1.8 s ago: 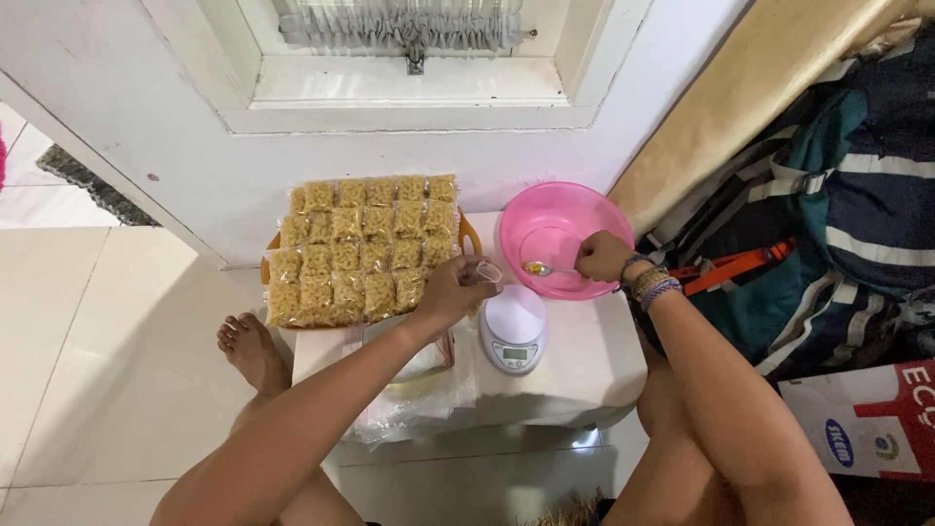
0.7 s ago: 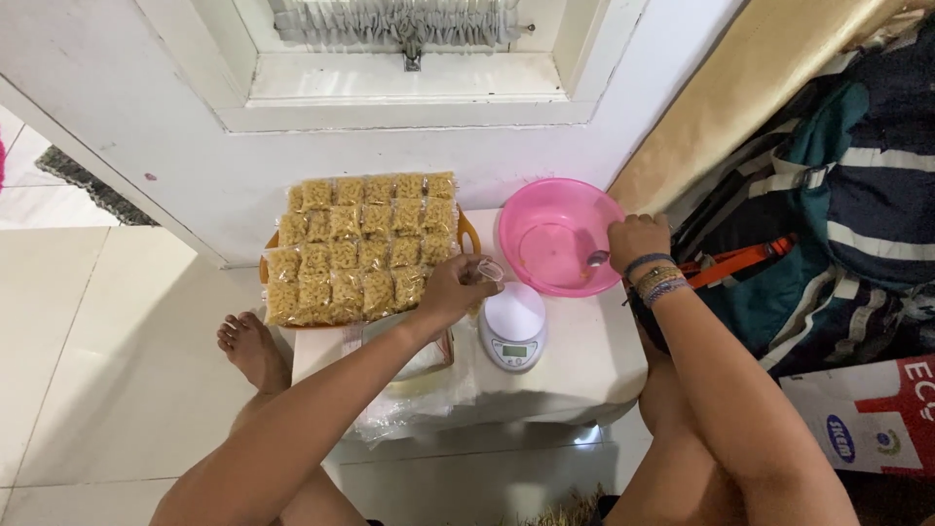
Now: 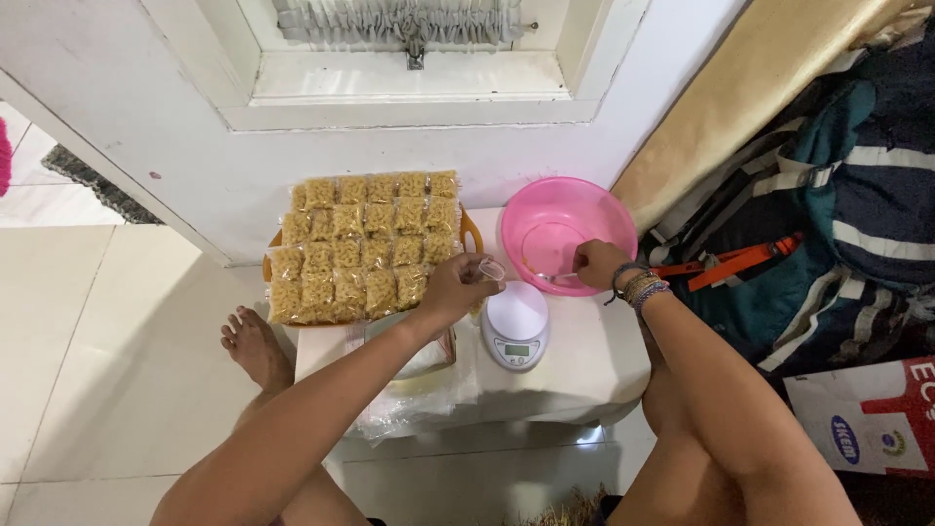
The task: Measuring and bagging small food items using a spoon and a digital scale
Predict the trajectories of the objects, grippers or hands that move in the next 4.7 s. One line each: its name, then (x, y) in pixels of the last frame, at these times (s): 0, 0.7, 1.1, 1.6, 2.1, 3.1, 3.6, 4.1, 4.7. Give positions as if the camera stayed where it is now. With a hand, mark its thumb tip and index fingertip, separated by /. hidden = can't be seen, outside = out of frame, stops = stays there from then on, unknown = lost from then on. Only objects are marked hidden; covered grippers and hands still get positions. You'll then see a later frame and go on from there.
metal spoon: (567, 276) (553, 249) (536, 241) (556, 277) (554, 265) (564, 249) (547, 270) (556, 259) (558, 276)
right hand: (582, 273)/(576, 270) (579, 252)/(575, 249) (570, 251)/(560, 243) (561, 285)/(568, 277) (573, 264)/(574, 265) (582, 258)/(579, 249) (563, 269)/(560, 269) (576, 262)/(577, 263) (572, 279)/(568, 274)

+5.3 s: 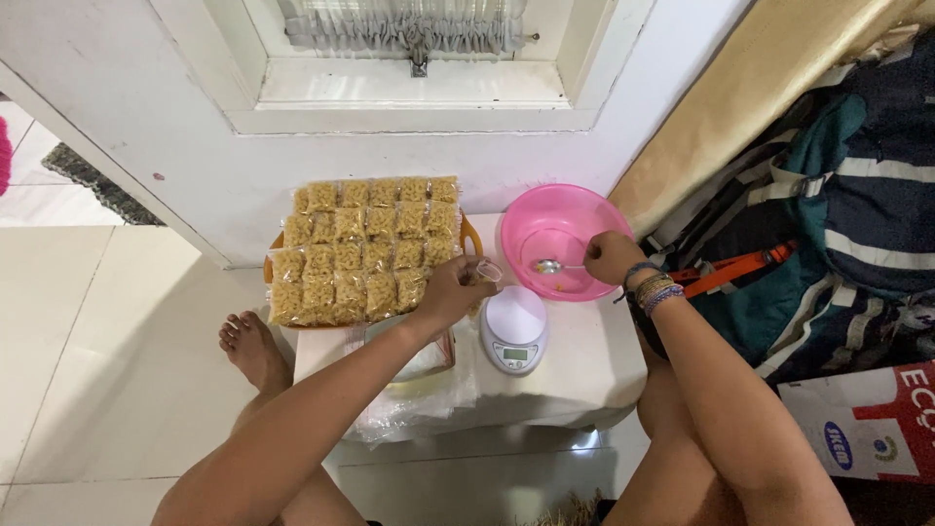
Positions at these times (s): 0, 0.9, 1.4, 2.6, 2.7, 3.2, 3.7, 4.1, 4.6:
metal spoon: (565, 266) (527, 256) (570, 283) (605, 255) (606, 251) (608, 224) (575, 233) (552, 257) (536, 262)
pink plastic bowl: (565, 243) (565, 243) (565, 243) (568, 241) (566, 241) (556, 217) stops
right hand: (588, 261)/(591, 262) (556, 258)/(551, 251) (588, 281)/(587, 275) (614, 270)/(632, 268) (616, 269)/(628, 268) (612, 239)/(623, 229) (595, 248)/(592, 237) (570, 266)/(574, 257) (547, 269)/(548, 264)

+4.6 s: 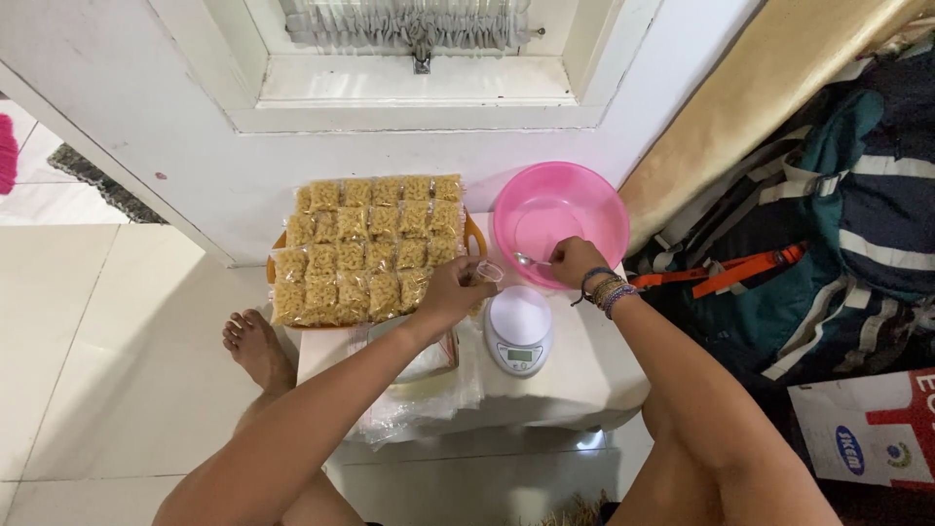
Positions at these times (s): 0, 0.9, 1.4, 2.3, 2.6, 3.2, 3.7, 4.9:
metal spoon: (538, 263) (556, 252) (538, 267) (520, 260) (562, 258) (536, 264) (532, 266) (607, 226)
right hand: (549, 270)/(550, 265) (570, 261)/(571, 256) (555, 266)/(554, 267) (543, 267)/(540, 264) (577, 263)/(579, 256) (552, 264)/(551, 262) (547, 272)/(544, 265) (612, 242)/(624, 233)

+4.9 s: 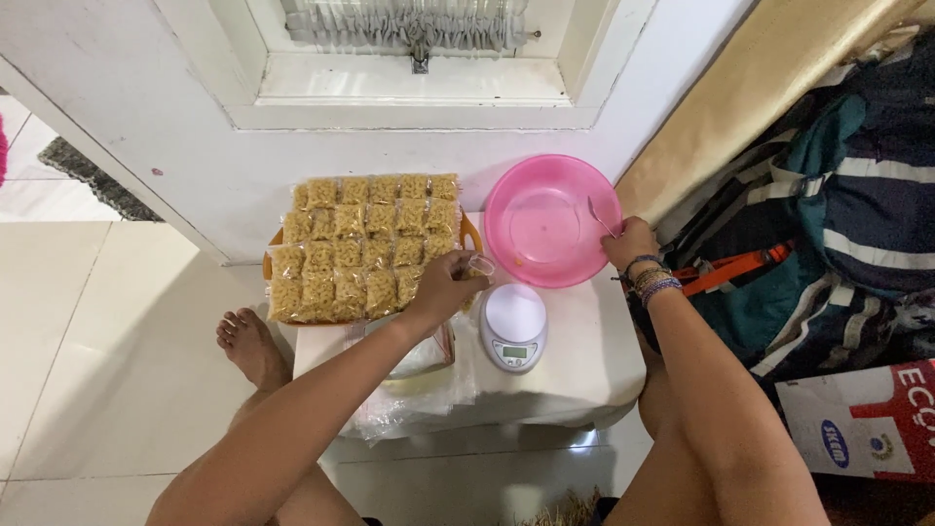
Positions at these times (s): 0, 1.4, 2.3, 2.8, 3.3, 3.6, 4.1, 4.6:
metal spoon: (602, 224) (556, 253) (539, 258) (536, 260) (532, 246) (518, 242) (540, 225) (582, 205)
small clear plastic bag of macaroni: (478, 270) (478, 271) (478, 271) (479, 271) (480, 270) (481, 269) (495, 262) (500, 251)
left hand: (492, 284)/(482, 256) (496, 286)/(480, 258) (495, 287)/(480, 259) (496, 285)/(484, 259) (497, 285)/(482, 259) (492, 275)/(489, 257) (510, 280)/(507, 258) (518, 278)/(516, 248)
right hand: (607, 239)/(619, 231) (570, 261)/(568, 253) (552, 270)/(548, 260) (552, 260)/(547, 258) (552, 247)/(547, 246) (547, 254)/(534, 246) (562, 236)/(557, 229) (605, 215)/(602, 207)

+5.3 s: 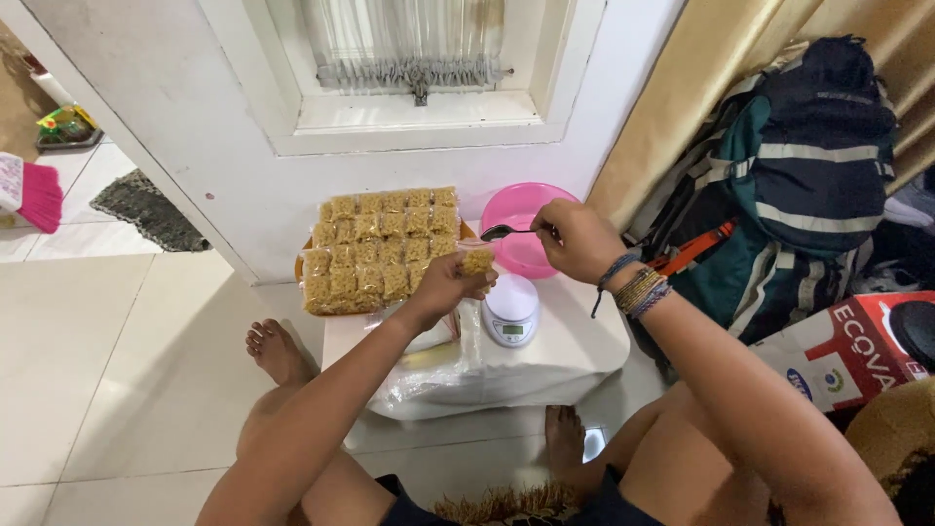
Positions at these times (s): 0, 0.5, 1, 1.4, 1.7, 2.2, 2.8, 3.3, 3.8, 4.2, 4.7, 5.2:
metal spoon: (519, 231) (517, 235) (521, 230) (517, 234) (515, 250) (519, 253) (544, 252) (513, 236) (515, 251) (531, 238) (535, 277) (526, 279)
left hand: (491, 280)/(488, 263) (497, 271)/(496, 263) (497, 268)/(498, 265) (495, 261)/(498, 258) (494, 271)/(493, 273) (487, 275)/(488, 263) (487, 265)/(485, 251) (492, 267)/(489, 258) (496, 272)/(491, 260) (488, 274)/(486, 257) (487, 270)/(482, 241) (486, 268)/(480, 249)
right hand: (544, 235)/(539, 231) (542, 237)/(540, 237) (538, 230)/(537, 231) (537, 237)/(537, 237) (535, 249)/(536, 253) (532, 251)/(537, 252) (562, 253)/(560, 251) (531, 240)/(532, 239) (531, 251)/(537, 250) (548, 241)/(550, 242) (556, 277)/(551, 268) (552, 279)/(549, 275)

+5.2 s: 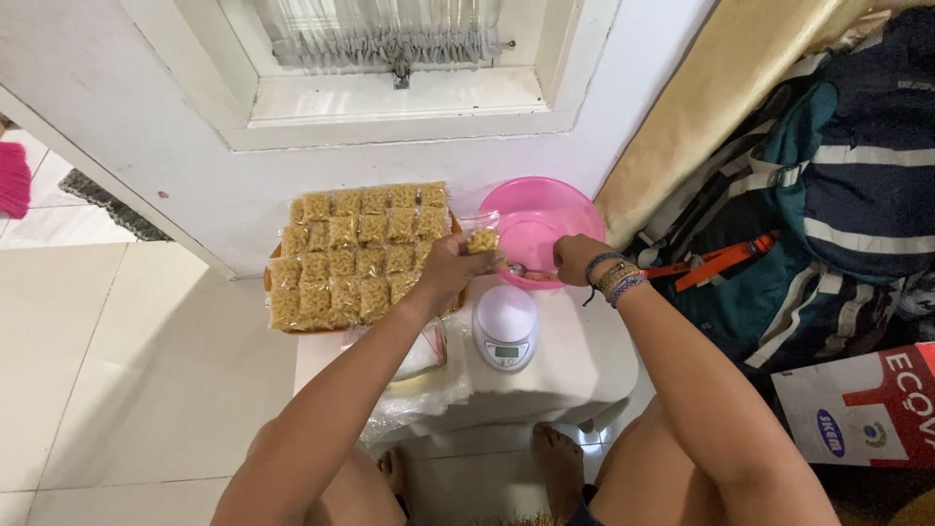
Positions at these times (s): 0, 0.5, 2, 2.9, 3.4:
left hand: (495, 259)/(489, 239) (482, 237)/(480, 243) (484, 231)/(482, 228) (485, 245)/(469, 206) (485, 254)/(486, 224)
right hand: (563, 271)/(560, 266) (535, 255)/(538, 242) (506, 237)/(502, 228) (490, 253)/(483, 226) (498, 243)/(492, 227)

